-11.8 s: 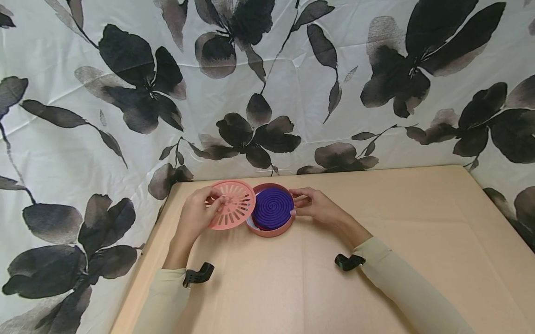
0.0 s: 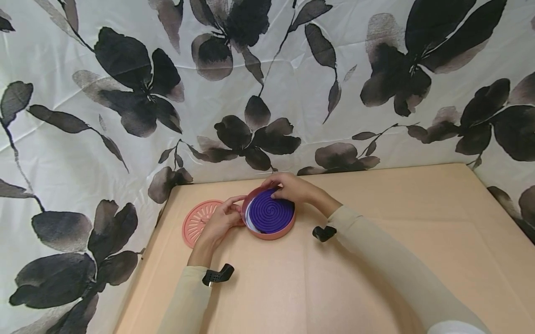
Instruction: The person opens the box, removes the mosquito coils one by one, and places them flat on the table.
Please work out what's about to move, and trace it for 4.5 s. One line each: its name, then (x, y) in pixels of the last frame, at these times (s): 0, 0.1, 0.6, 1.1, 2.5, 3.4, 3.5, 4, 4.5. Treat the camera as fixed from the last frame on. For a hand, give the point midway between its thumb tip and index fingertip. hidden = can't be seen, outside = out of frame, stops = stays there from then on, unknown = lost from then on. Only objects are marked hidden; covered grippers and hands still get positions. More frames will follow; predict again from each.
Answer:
purple mosquito coil: (271, 211) (271, 210) (271, 210) (274, 205) (275, 203) (282, 194) (284, 193) (295, 191) (307, 185)
right hand: (265, 193) (266, 192) (272, 198) (279, 201) (279, 193) (289, 185) (291, 184) (304, 182) (315, 175)

